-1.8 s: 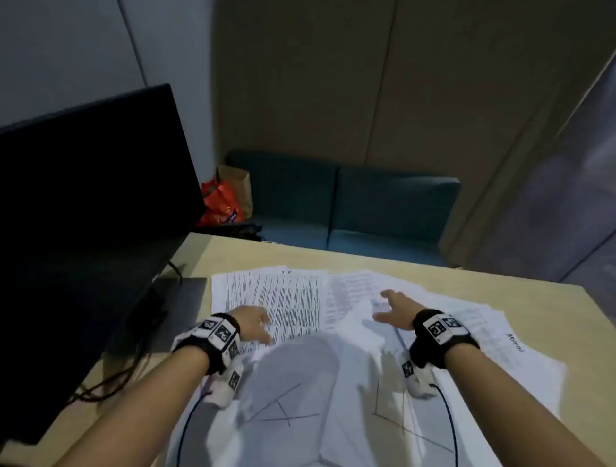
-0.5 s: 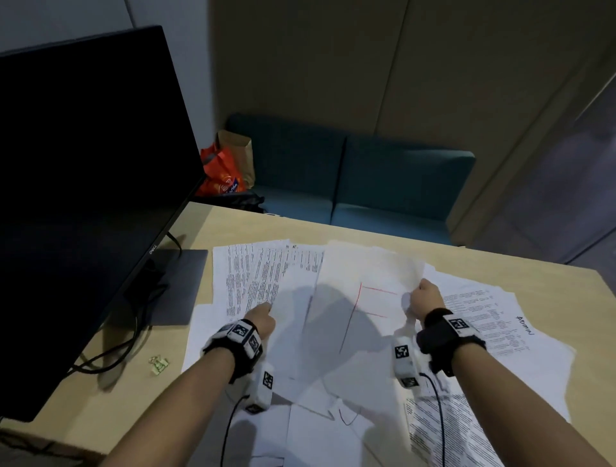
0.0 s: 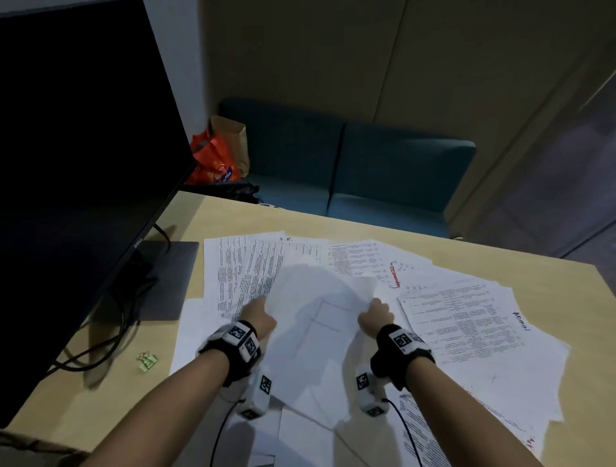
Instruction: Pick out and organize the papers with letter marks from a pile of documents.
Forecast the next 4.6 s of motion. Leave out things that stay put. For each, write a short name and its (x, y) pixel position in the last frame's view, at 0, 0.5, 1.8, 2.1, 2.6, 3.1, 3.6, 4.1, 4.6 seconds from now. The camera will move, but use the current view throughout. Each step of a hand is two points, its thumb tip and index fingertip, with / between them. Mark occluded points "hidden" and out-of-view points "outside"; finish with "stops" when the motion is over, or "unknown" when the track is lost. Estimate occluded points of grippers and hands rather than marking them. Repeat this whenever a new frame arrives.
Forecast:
paper with red letter F: (316, 337) (276, 326) (286, 334) (260, 335) hidden hidden hidden hidden hidden
paper with red letter D: hidden hidden (352, 283) (319, 316) (299, 329) (290, 338) (303, 355) (316, 344) (311, 336)
paper with red letter C: (327, 441) (327, 441) (327, 441) (327, 441) (327, 441) (327, 441) (364, 359) (376, 316) (382, 228)
left hand: (269, 318)/(271, 307) (222, 313)/(223, 309) (243, 326)/(248, 323) (258, 297)/(259, 315) (251, 339)/(256, 329) (240, 342)/(247, 333) (247, 357)/(258, 349) (261, 350)/(271, 339) (254, 297)/(275, 322)
right hand: (367, 319)/(373, 306) (366, 323)/(389, 284) (375, 211)/(363, 204) (339, 244)/(330, 236) (328, 262)/(328, 244) (384, 340)/(395, 331) (375, 308)/(372, 309) (414, 294)/(413, 288) (450, 213)/(447, 202)

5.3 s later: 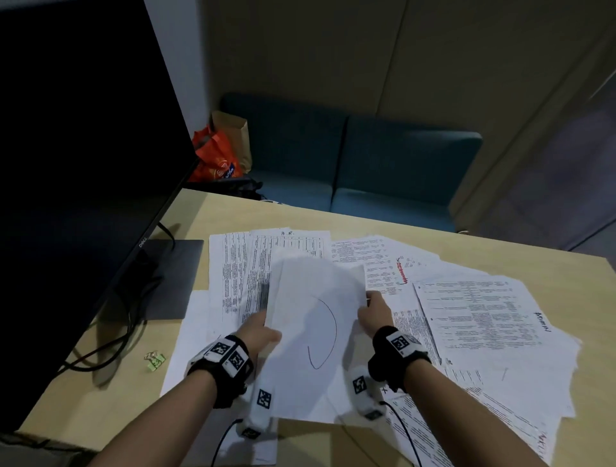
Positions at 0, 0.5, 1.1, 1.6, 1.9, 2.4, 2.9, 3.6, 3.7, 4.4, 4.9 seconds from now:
paper with red letter C: (318, 337) (346, 240) (332, 255) (369, 299) (367, 295) (358, 303) hidden hidden hidden hidden hidden
printed sheet with dense table: (289, 248) (289, 248) (289, 248) (289, 248) (299, 268) (330, 238) (344, 305) (338, 302) (339, 302) (359, 324) hidden
printed sheet marked H.R.: (230, 274) (230, 274) (230, 274) (230, 274) (230, 274) (230, 274) (230, 274) (257, 270) (261, 270) (327, 263) (340, 311)
left hand: (277, 339)/(282, 324) (280, 260)/(286, 249) (289, 299)/(281, 285) (266, 321)/(229, 294) (250, 275)/(254, 269) (265, 252)/(269, 243) (311, 310)/(299, 311) (240, 307)/(199, 288) (228, 300)/(211, 283) (281, 266)/(281, 263) (271, 312)/(250, 301)
right hand: (365, 311)/(365, 299) (382, 247)/(383, 226) (372, 267)/(366, 263) (406, 321)/(409, 321) (400, 322)/(400, 323) (390, 284)/(389, 298) (376, 322)/(387, 310) (381, 318)/(388, 309) (381, 318)/(388, 308) (393, 282)/(389, 297) (374, 325)/(382, 311)

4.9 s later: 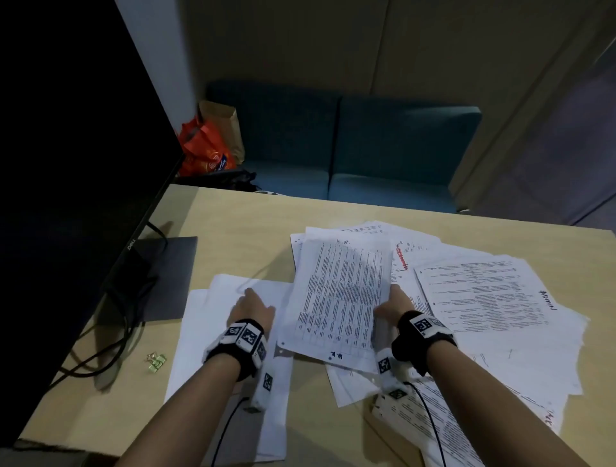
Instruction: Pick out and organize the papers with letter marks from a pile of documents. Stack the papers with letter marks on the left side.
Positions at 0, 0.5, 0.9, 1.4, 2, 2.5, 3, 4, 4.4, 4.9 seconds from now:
printed sheet marked H.R.: (339, 303) (329, 314) (332, 326) (339, 329) hidden hidden hidden hidden hidden hidden
papers with red letter G on top: (231, 356) (233, 369) (258, 366) (256, 229) (345, 307) (347, 292) (339, 214) (257, 279) stops
printed sheet with bold red label: (397, 255) (397, 255) (397, 255) (397, 255) (397, 255) (397, 255) (397, 255) (397, 255) (397, 255) (355, 256)
left hand: (270, 307)/(248, 297) (231, 343)/(199, 336) (221, 341)/(198, 335) (227, 207)/(230, 194) (307, 275)/(294, 267) (302, 278)/(276, 275) (281, 230)/(276, 221) (223, 293)/(208, 279) (277, 337)/(277, 284) (269, 338)/(277, 285)
right hand: (376, 313)/(383, 299) (379, 311)/(386, 298) (382, 316)/(387, 302) (384, 315)/(386, 302) (381, 287)/(380, 297) (375, 297)/(372, 279) (371, 242)/(373, 219) (311, 297)/(314, 282) (317, 325)/(331, 273) (317, 294)/(320, 286)

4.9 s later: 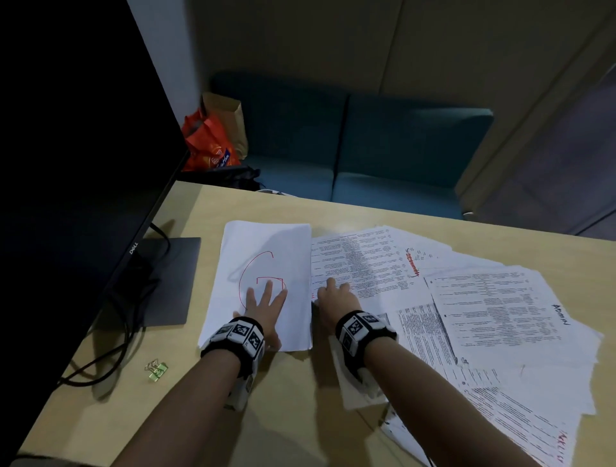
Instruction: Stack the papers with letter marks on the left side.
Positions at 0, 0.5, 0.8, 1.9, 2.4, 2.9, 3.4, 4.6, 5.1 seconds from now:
printed sheet with bold red label: (366, 264) (378, 273) (397, 256) (392, 307) (389, 313) (346, 322) (312, 314) hidden hidden
printed sheet with small black mark: (356, 376) (356, 376) (356, 376) (356, 376) (383, 352) (333, 344) hidden hidden hidden
printed sheet with text columns: (424, 335) (424, 335) (424, 335) (424, 335) (424, 335) (424, 335) (428, 321) (339, 325) (339, 327)
left hand: (274, 346)/(283, 291) (279, 346)/(283, 289) (361, 292)/(343, 256) (341, 330)/(314, 321) (352, 329)/(350, 324) (316, 315)/(302, 280) (264, 305)/(247, 286) (299, 287)/(278, 281) (285, 320)/(265, 290)
right hand: (325, 302)/(328, 293) (403, 254)/(398, 260) (431, 242)/(425, 249) (443, 310)/(442, 311) (429, 318)/(432, 321) (383, 320)/(384, 322) (358, 333)/(402, 300) (298, 333)/(306, 333) (420, 348)/(468, 330)

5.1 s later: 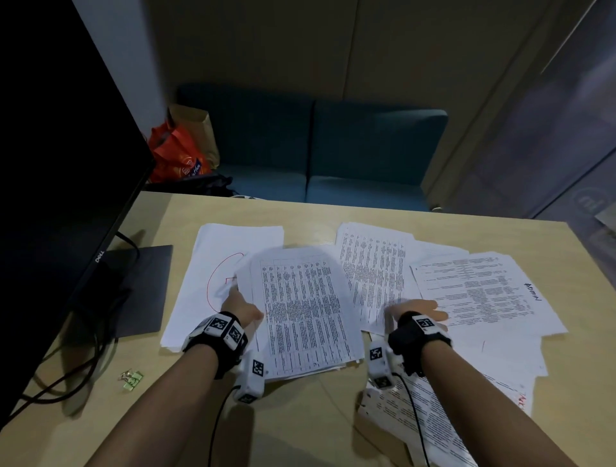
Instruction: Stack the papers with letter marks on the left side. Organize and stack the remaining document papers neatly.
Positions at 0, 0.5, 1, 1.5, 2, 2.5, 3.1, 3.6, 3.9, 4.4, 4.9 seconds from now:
printed sheet with text columns: (303, 311) (297, 312) (291, 317) (298, 326) hidden hidden hidden hidden hidden hidden hidden
printed sheet with bold black corner label: (377, 272) (355, 254) (364, 234) (326, 235) (298, 302) (310, 233) (309, 273) (247, 286) (239, 287) stops
left hand: (260, 318)/(240, 291) (250, 315)/(224, 290) (249, 293)/(228, 294) (246, 282)/(233, 297) (260, 308)/(248, 284) (285, 257)/(273, 242) (267, 296)/(262, 279) (207, 296)/(190, 267) (238, 332)/(222, 309) (286, 328)/(284, 298) (299, 347)/(297, 305)
right hand: (390, 332)/(433, 311) (389, 279)/(391, 276) (396, 271)/(398, 272) (365, 266)/(362, 263) (341, 309)/(357, 293) (345, 248)/(340, 231) (348, 276)/(347, 280) (287, 299)/(295, 263) (288, 322)/(290, 297) (413, 346)/(419, 302) (393, 333)/(399, 314)

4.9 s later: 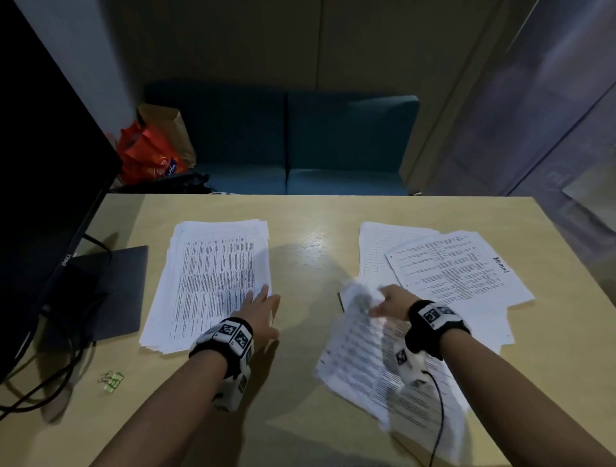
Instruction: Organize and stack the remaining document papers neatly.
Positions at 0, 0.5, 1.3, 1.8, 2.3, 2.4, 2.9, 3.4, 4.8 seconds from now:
printed sheet with red corner lettering: (390, 371) (350, 299) (278, 294) (276, 303) (274, 302) (270, 302) (263, 311) (259, 315) hidden
mostly blank white sheet: (481, 325) (417, 370) (332, 305) (341, 321) hidden hidden hidden hidden hidden
printed sheet with rows of text: hidden hidden hidden hidden (333, 310) (330, 321) (337, 333) hidden hidden
printed sheet marked ADMIN: (457, 272) (457, 272) (457, 272) (392, 289) hidden hidden hidden (337, 327) (265, 305)
left hand: (280, 335)/(277, 295) (308, 293)/(308, 287) (246, 302)/(248, 302) (251, 316)/(249, 313) (252, 314)/(246, 311) (251, 315)/(248, 312) (252, 317)/(252, 314) (241, 321)/(246, 319) (232, 328)/(235, 318)
right hand: (370, 313)/(376, 295) (369, 261)/(378, 262) (344, 298)/(368, 283) (383, 293)/(415, 261) (355, 268)/(355, 268) (343, 285)/(333, 270) (340, 296)/(330, 275) (342, 293)/(346, 288) (346, 292)/(369, 265)

